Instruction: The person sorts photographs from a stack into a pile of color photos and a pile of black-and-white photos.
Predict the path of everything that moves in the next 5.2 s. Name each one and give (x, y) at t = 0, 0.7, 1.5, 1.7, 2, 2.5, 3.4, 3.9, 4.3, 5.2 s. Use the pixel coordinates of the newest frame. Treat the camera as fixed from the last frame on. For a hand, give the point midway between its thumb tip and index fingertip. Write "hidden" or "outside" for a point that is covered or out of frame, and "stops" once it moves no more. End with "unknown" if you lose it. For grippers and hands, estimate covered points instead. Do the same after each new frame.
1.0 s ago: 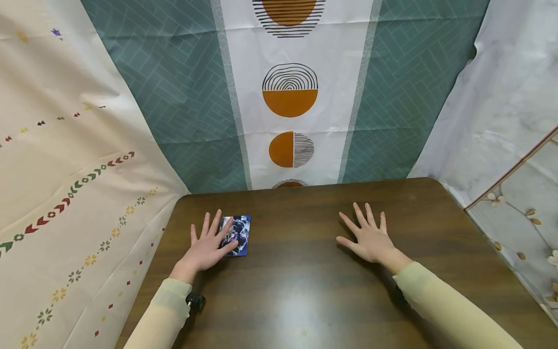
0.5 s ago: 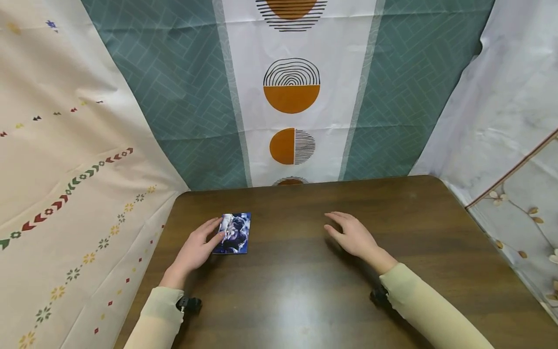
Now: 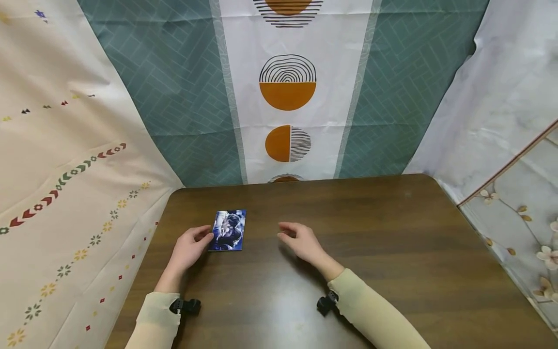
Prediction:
blue and white color photo: (228, 230) (229, 230) (228, 230) (228, 231) (229, 231) (229, 231) (226, 226) (233, 222) (262, 217) (293, 216)
left hand: (208, 231) (211, 235) (211, 237) (211, 236) (211, 236) (210, 236) (208, 232) (217, 229) (248, 226) (279, 224)
right hand: (276, 230) (240, 235) (237, 236) (237, 235) (237, 235) (237, 234) (235, 231) (243, 228) (272, 221) (301, 220)

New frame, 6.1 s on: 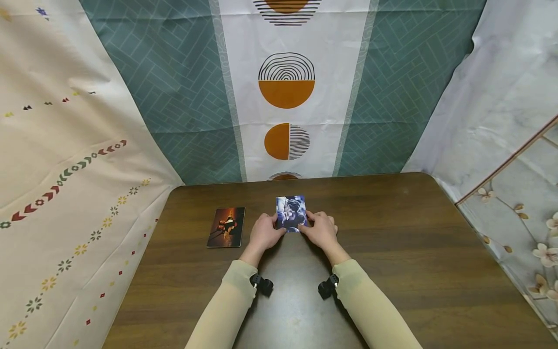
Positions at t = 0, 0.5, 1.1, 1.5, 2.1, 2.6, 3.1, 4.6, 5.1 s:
left hand: (279, 222) (278, 221) (279, 221) (277, 222) (260, 225) (238, 228) (215, 229) (209, 234) (209, 234)
right hand: (300, 219) (300, 220) (301, 219) (303, 221) (304, 219) (291, 218) (262, 224) (236, 234) (236, 234)

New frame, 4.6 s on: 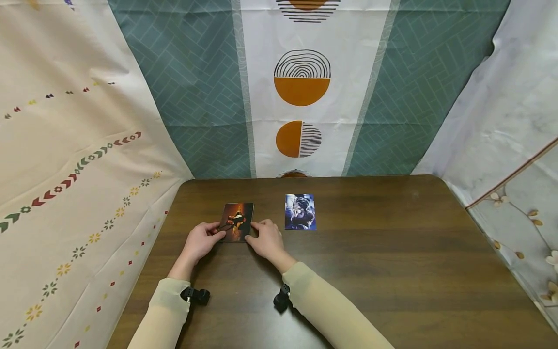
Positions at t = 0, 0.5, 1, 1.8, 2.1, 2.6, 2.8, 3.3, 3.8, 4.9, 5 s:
dark orange color photo: (235, 222) (235, 222) (235, 222) (235, 219) (241, 214) (260, 210) (267, 208) (288, 207) (300, 208) stops
left hand: (218, 229) (218, 228) (218, 228) (218, 224) (224, 221) (243, 217) (251, 216) (272, 213) (285, 215) (287, 220) (287, 221)
right hand: (246, 230) (245, 230) (244, 231) (246, 224) (252, 221) (270, 216) (277, 216) (298, 214) (309, 215) stops

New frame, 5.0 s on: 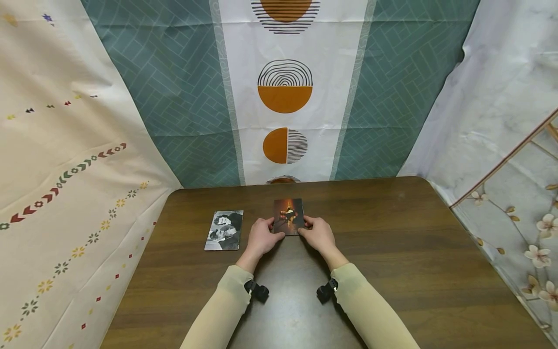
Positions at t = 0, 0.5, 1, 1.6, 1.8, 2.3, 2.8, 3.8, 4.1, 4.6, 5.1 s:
left hand: (276, 226) (277, 227) (277, 227) (276, 227) (276, 227) (276, 227) (276, 226) (237, 230) (220, 231) (205, 236) (207, 238)
right hand: (298, 223) (299, 223) (299, 223) (299, 223) (298, 223) (299, 224) (299, 223) (283, 223) (262, 227) (237, 237) (235, 238)

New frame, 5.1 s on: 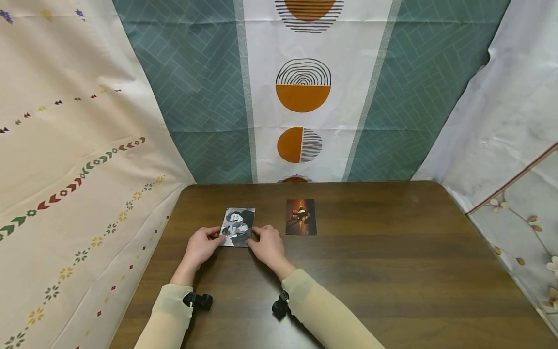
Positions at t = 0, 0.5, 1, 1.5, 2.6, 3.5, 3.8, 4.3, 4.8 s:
black-and-white portrait photo: (236, 227) (237, 227) (237, 227) (237, 227) (239, 224) (290, 215) (310, 216) (337, 215) (345, 217)
left hand: (219, 234) (220, 234) (220, 234) (219, 234) (222, 232) (275, 223) (294, 224) (324, 225) (334, 234)
right hand: (247, 235) (247, 236) (247, 235) (246, 235) (249, 231) (301, 222) (321, 223) (349, 221) (357, 222)

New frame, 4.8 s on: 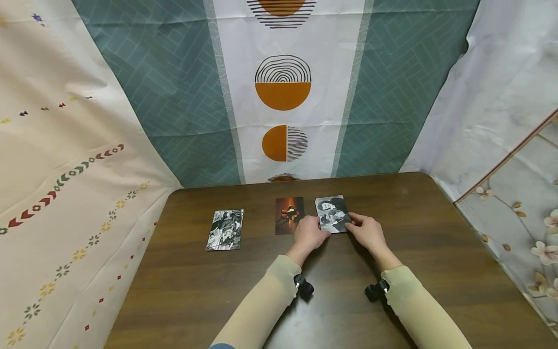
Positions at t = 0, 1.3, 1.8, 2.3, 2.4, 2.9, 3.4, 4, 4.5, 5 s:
left hand: (323, 231) (321, 226) (322, 225) (319, 226) (316, 224) (301, 227) (285, 226) (256, 229) (233, 233) (214, 235)
right hand: (346, 218) (346, 221) (347, 220) (349, 218) (349, 217) (348, 216) (337, 212) (310, 213) (279, 218) (262, 224)

